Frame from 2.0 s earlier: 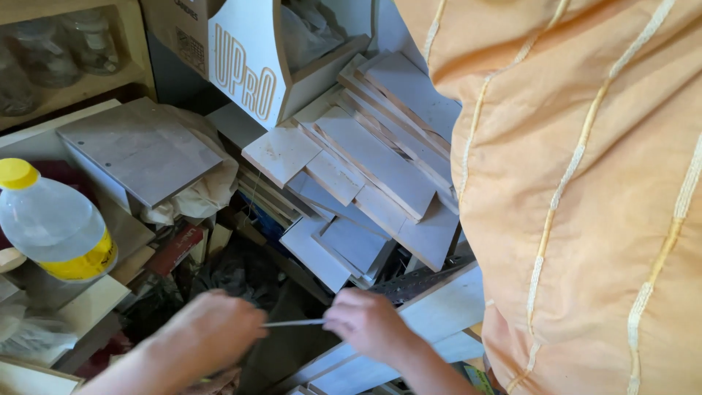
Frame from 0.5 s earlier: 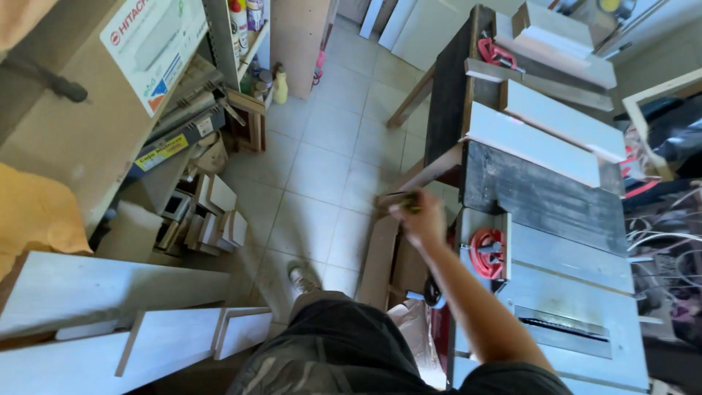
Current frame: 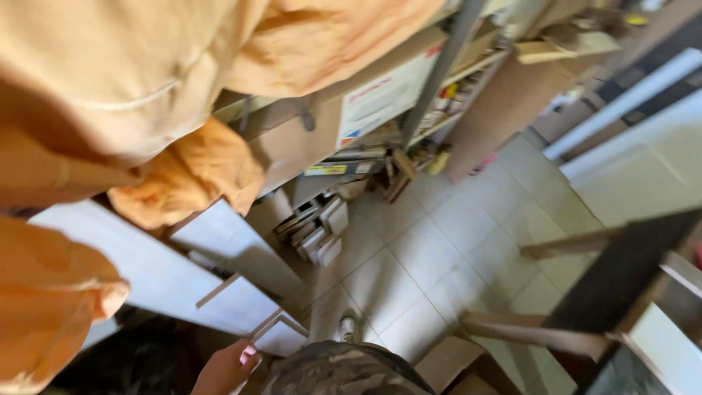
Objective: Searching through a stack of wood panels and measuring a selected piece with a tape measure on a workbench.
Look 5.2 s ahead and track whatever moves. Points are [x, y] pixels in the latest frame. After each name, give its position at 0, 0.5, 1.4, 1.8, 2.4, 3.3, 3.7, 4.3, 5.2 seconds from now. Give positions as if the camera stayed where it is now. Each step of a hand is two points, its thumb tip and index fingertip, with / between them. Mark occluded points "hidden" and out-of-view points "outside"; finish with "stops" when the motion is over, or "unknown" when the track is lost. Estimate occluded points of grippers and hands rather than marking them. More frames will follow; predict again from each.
left hand: [259, 358]/[256, 358] outside outside outside outside outside outside outside outside

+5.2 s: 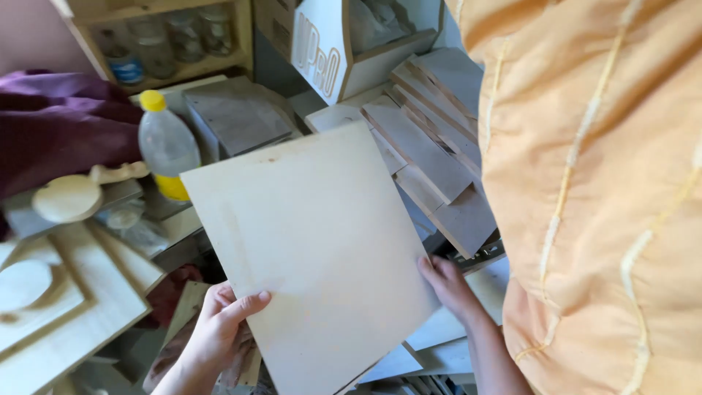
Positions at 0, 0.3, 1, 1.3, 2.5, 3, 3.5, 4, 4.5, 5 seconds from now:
white rectangular wood panel: [313, 258] [326, 358] outside outside outside outside outside hidden hidden hidden
left hand: [268, 296]/[278, 287] outside/[259, 375] outside outside outside outside unknown
right hand: [420, 259]/[431, 260] [428, 345]/[416, 343] outside outside unknown

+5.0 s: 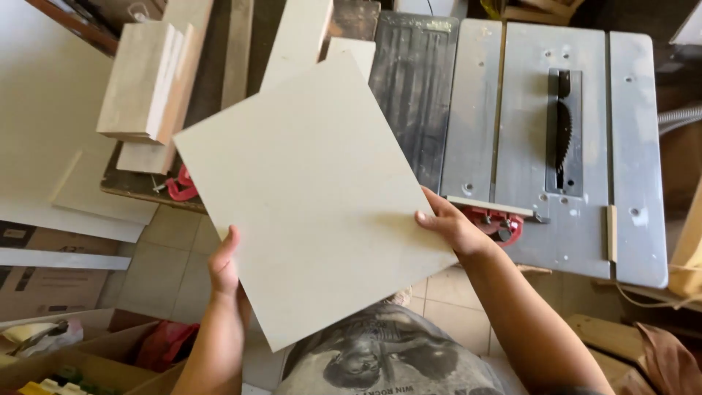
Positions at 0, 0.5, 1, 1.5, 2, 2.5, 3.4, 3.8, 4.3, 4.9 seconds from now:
white rectangular wood panel: [313, 200] [329, 247] [338, 173] [400, 239] [326, 199] [323, 171] [266, 115] [297, 89] [326, 91] [319, 92]
left hand: [232, 233]/[242, 214] [238, 206]/[281, 206] [192, 230]/[208, 210] [324, 277]/[323, 254] [257, 261]/[251, 247] [258, 216]/[257, 209] [206, 147]/[223, 122] [235, 124]/[242, 97] [275, 125]/[267, 113] [300, 177]/[296, 184]
right hand: [416, 215]/[403, 182] [388, 208]/[386, 190] [386, 140]/[410, 131] [445, 211]/[469, 172] [442, 249]/[421, 226] [394, 208]/[402, 185] [332, 129]/[328, 128] [379, 124]/[383, 98] [373, 131]/[382, 114] [386, 133]/[385, 125]

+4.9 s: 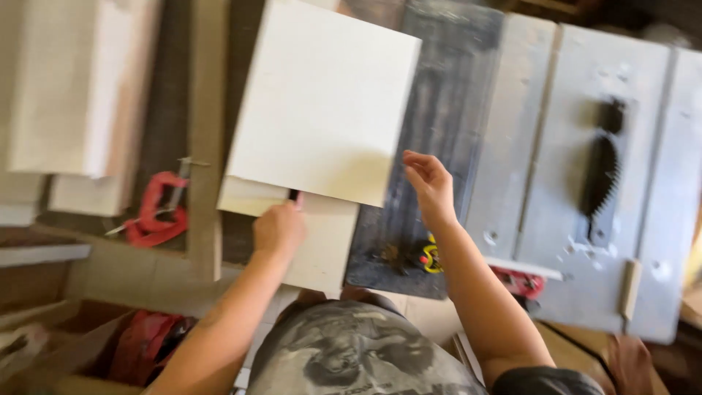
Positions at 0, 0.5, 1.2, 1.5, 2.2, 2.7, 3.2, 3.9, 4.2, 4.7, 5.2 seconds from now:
yellow and black tape measure: [431, 257] [425, 255] [353, 302] [317, 284] [394, 215] [390, 202] [412, 215] [417, 214] [428, 217] [426, 216] [416, 198]
small pink pencil: [298, 201] [305, 257] [321, 274] [281, 251] [189, 200] hidden hidden hidden hidden hidden [265, 209]
left hand: [300, 216]/[294, 221] [320, 260]/[306, 273] [342, 307]/[334, 291] [265, 269]/[253, 261] [219, 200]/[220, 199] [247, 210]/[259, 185] [244, 206]/[259, 181] [241, 199]/[257, 180] [242, 198]/[256, 180] [242, 200]/[257, 180] [273, 208]/[281, 204]
right hand: [408, 171]/[408, 160] [420, 278]/[417, 237] [339, 326]/[333, 292] [315, 291]/[321, 277] [373, 198]/[374, 199] [368, 186]/[372, 193] [392, 197]/[393, 205] [394, 197]/[394, 205] [407, 201]/[407, 209] [406, 202]/[406, 210] [407, 174]/[403, 181]

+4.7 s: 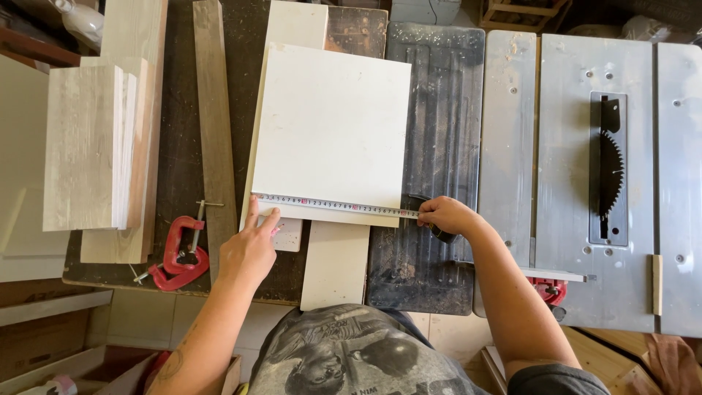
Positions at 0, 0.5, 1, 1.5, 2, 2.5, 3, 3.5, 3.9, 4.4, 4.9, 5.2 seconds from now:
yellow and black tape measure: [441, 232] [429, 216] [411, 221] [363, 288] [449, 240] [438, 279] [427, 291] [437, 296] stops
white rectangular wood panel: [331, 135] [331, 135] [336, 152] [342, 187] [350, 185] [338, 191] stops
small pink pencil: hidden [284, 241] [280, 225] [240, 208] [253, 197] [187, 207] [211, 222] [232, 235] [231, 234] [263, 273] [295, 310] [290, 307]
left hand: [262, 235]/[274, 214] [291, 239]/[299, 235] [292, 227]/[297, 228] [256, 210]/[256, 202] [262, 204]/[265, 193] [205, 205]/[215, 202] [244, 242]/[239, 235] [245, 242]/[238, 243] [245, 243]/[239, 241] [295, 270]/[293, 271] [299, 313]/[291, 327] [294, 314]/[296, 310]
right hand: [419, 219]/[420, 228] [417, 193]/[414, 199] [393, 200]/[390, 205] [339, 262]/[340, 271] [433, 216]/[430, 221] [411, 256]/[418, 273] [403, 272]/[410, 284] [410, 278]/[413, 285] stops

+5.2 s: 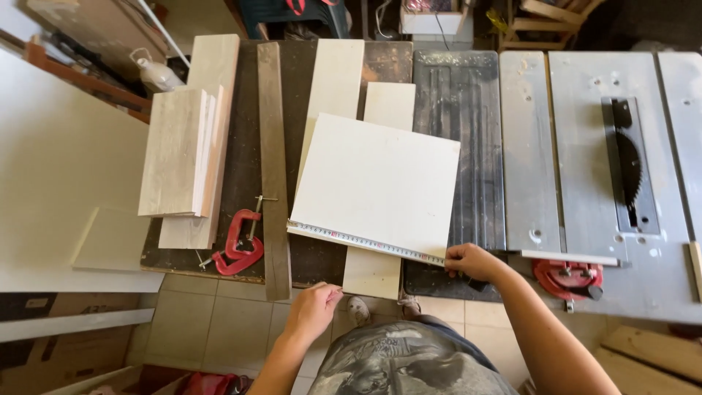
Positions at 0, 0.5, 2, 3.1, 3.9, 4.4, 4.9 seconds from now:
yellow and black tape measure: [474, 281] [474, 281] [480, 275] [404, 286] [359, 323] [356, 313] [354, 311]
small pink pencil: [336, 291] [356, 289] [357, 287] hidden hidden hidden hidden
left hand: [339, 296]/[340, 294] [355, 293]/[362, 289] [363, 289]/[359, 293] [409, 272]/[405, 266] [358, 293]/[365, 304] [353, 286]/[359, 297] [356, 285]/[355, 297]
right hand: [444, 266]/[449, 275] [446, 263]/[452, 275] [451, 259]/[458, 271] [413, 240]/[404, 246] [397, 260]/[392, 247] [399, 265]/[393, 249] [399, 268]/[396, 250]

